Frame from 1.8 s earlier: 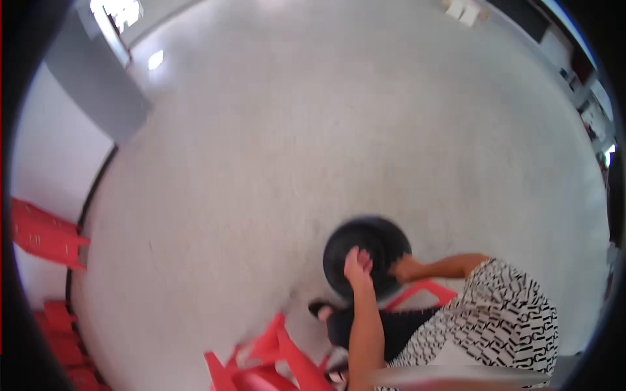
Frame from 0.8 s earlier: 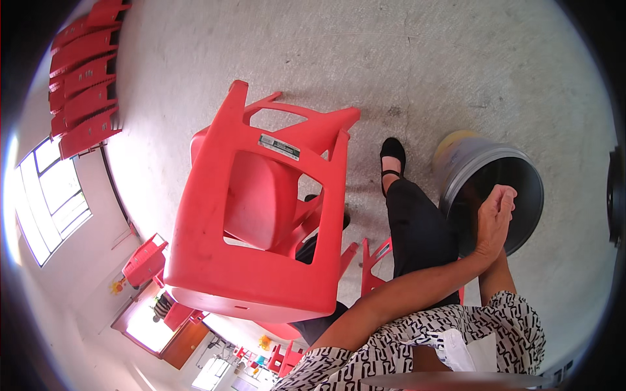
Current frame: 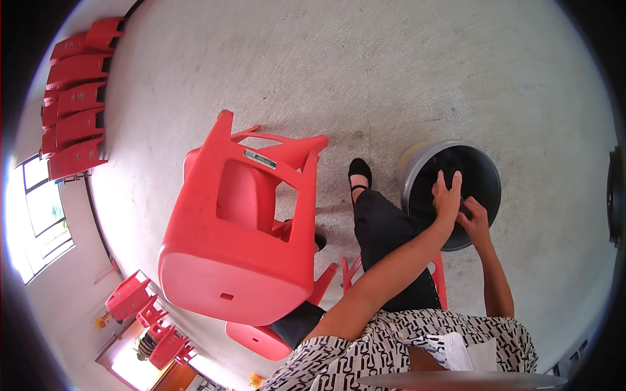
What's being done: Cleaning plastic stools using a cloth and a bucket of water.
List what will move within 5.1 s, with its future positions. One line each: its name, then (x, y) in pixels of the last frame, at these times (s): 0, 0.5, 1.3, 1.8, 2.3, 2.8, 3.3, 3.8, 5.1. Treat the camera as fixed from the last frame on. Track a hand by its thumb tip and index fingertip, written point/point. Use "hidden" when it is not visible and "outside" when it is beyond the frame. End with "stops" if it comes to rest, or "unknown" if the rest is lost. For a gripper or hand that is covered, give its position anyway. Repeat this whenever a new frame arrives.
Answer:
dark brown cloth: hidden (442, 199) hidden hidden (429, 242) (425, 199) (398, 190) (372, 181) (381, 144)
left hand: (457, 173)/(439, 168) (446, 177)/(452, 182) (461, 190)/(449, 177) (461, 197)/(456, 187) (425, 181)/(412, 177) (432, 190)/(421, 184) (443, 195)/(425, 179) (366, 187)/(367, 159) (376, 126)/(376, 118)
right hand: (456, 212)/(459, 207) (433, 195)/(439, 194) (438, 199)/(437, 197) (423, 241)/(421, 239) (437, 246)/(428, 247) (427, 175)/(426, 181) (407, 207)/(406, 204) (387, 184)/(380, 178) (403, 138)/(378, 133)

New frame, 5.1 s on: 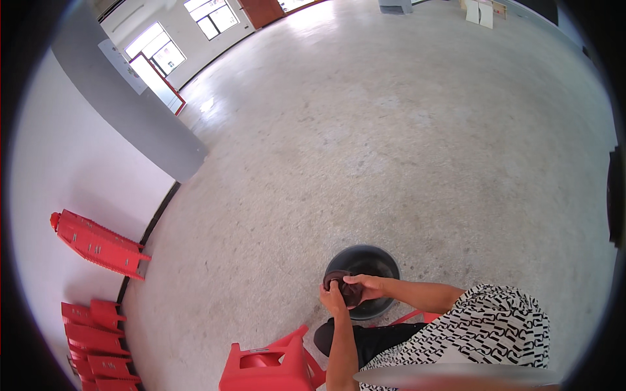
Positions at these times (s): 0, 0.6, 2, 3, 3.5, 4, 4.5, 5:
dark brown cloth: (344, 287) (345, 278) (356, 276) (347, 285) (362, 278) (361, 274) (355, 261) (294, 287)
left hand: (332, 282)/(330, 277) (316, 278)/(325, 265) (355, 267)/(346, 266) (347, 270)/(350, 274) (370, 272)/(368, 275) (349, 262)/(352, 265) (348, 248)/(339, 241) (303, 272)/(298, 264)
right hand: (347, 273)/(336, 285) (351, 280)/(337, 287) (362, 260)/(353, 267) (356, 309)/(356, 306) (372, 302)/(369, 299) (372, 283)/(362, 275) (360, 252)/(354, 255) (301, 298)/(298, 299)

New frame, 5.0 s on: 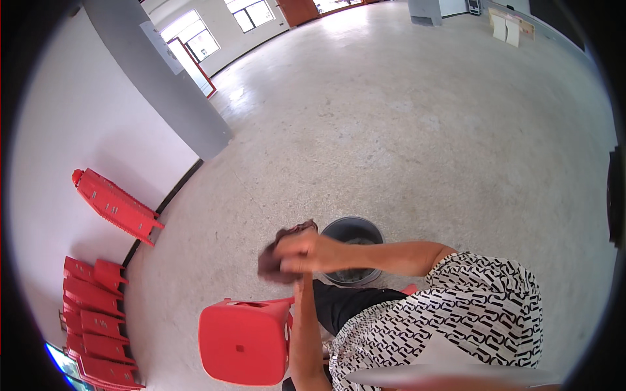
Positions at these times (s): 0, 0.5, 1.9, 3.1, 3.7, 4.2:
dark brown cloth: (284, 254) (286, 267) (283, 307) (278, 316) (270, 310) (231, 307)
red plastic stool: (245, 340) (245, 340) (245, 340) (246, 339) (249, 338) (268, 340)
left hand: (296, 245)/(293, 238) (274, 274)/(286, 257) (244, 355)/(225, 369) (237, 359)/(218, 371) (241, 357)/(224, 371) (247, 364)/(232, 374)
right hand: (286, 260)/(284, 262) (285, 243)/(283, 257) (283, 307)/(274, 303) (291, 307)/(270, 307) (291, 302)/(271, 298) (237, 321)/(213, 307)

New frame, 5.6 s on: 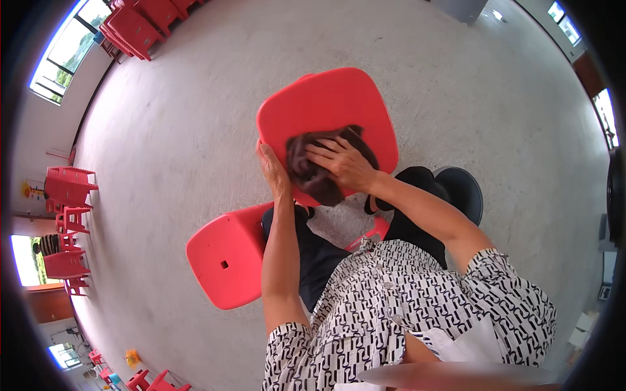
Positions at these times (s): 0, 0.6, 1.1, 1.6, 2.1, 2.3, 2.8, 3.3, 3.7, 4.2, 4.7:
dark brown cloth: (323, 164) (325, 83) (350, 173) (309, 97) (358, 105) (364, 113) (393, 136) (395, 167) (393, 142) (343, 99) (357, 150)
red plastic stool: (328, 125) (335, 145) (325, 134) (327, 141) (325, 135) (318, 130) (334, 160) (336, 174) (341, 169) (353, 175) (346, 177)
left hand: (262, 144)/(265, 134) (272, 148)/(273, 139) (267, 150)/(266, 143) (269, 154)/(262, 145) (279, 131)/(275, 126) (271, 133)/(265, 129) (274, 193)/(277, 178) (278, 219)/(266, 206) (296, 166)/(289, 161) (314, 177)/(310, 175) (308, 181)/(307, 179)
right hand: (329, 173)/(313, 156) (339, 85)/(336, 59) (366, 188)/(357, 169) (314, 105)/(302, 84) (363, 128)/(377, 101) (377, 117)/(380, 108) (397, 138)/(386, 143) (395, 163)/(392, 179) (398, 160)/(401, 139) (346, 99)/(353, 98) (365, 165)/(364, 146)

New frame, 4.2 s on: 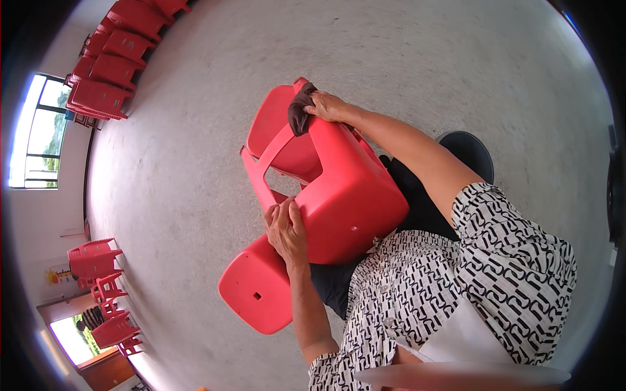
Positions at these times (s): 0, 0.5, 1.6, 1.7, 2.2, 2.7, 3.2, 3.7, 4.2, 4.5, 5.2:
dark brown cloth: (301, 109) (323, 163) (301, 104) (302, 107) (339, 173) (317, 141) (348, 141) (377, 125) (374, 153) (381, 146) (349, 120)
red plastic stool: (328, 186) (325, 188) (339, 181) (338, 180) (321, 189) (324, 186) (321, 180) (325, 173) (316, 176) (319, 175) (327, 186)
left hand: (292, 203)/(291, 199) (291, 205)/(291, 201) (313, 232)/(311, 223) (308, 224)/(309, 217) (280, 211)/(282, 206) (277, 215)/(278, 210) (262, 219)/(270, 213) (258, 181)/(264, 174) (262, 200)/(265, 188) (271, 197)/(271, 188) (283, 219)/(281, 208)
right hand: (303, 109)/(310, 103) (333, 176)/(330, 154) (303, 96)/(307, 90) (306, 102)/(311, 98) (360, 190)/(353, 176) (327, 145)/(326, 135) (358, 159)/(358, 171) (381, 139)/(369, 138) (373, 156)/(362, 165) (380, 155)/(371, 163) (350, 134)/(349, 125)

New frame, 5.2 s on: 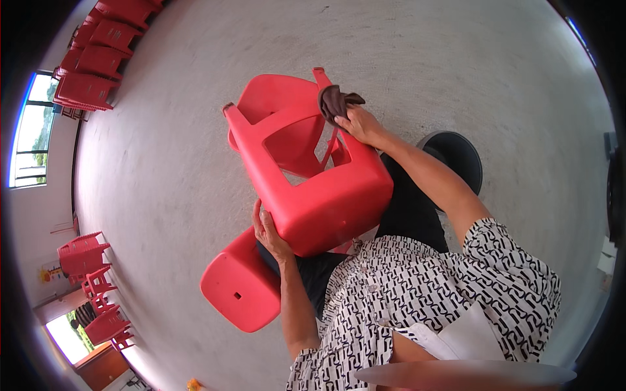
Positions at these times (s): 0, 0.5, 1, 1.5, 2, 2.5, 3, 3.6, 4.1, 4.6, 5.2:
dark brown cloth: (335, 103) (308, 106) (330, 108) (325, 105) (321, 105) (290, 168) (310, 172) (339, 125) (352, 134) (344, 146) (276, 94)
red plastic stool: (311, 174) (322, 181) (322, 180) (324, 177) (325, 173) (317, 162) (307, 159) (308, 164) (307, 170) (309, 174) (318, 178)
left hand: (263, 210)/(261, 198) (280, 216)/(274, 203) (289, 209)/(279, 198) (292, 203)/(283, 192) (289, 196)/(283, 187) (263, 192)/(272, 183) (255, 191)/(267, 182) (259, 182)/(270, 178) (258, 169)/(269, 169) (268, 174)/(276, 181) (292, 200)/(298, 190)
right hand: (336, 118)/(336, 108) (295, 129)/(301, 121) (335, 124)/(338, 118) (335, 120)/(338, 117) (326, 118)/(329, 118) (312, 203)/(317, 189) (344, 191)/(339, 173) (350, 125)/(349, 116) (362, 136)/(357, 133) (352, 144)/(342, 137) (258, 105)/(268, 96)

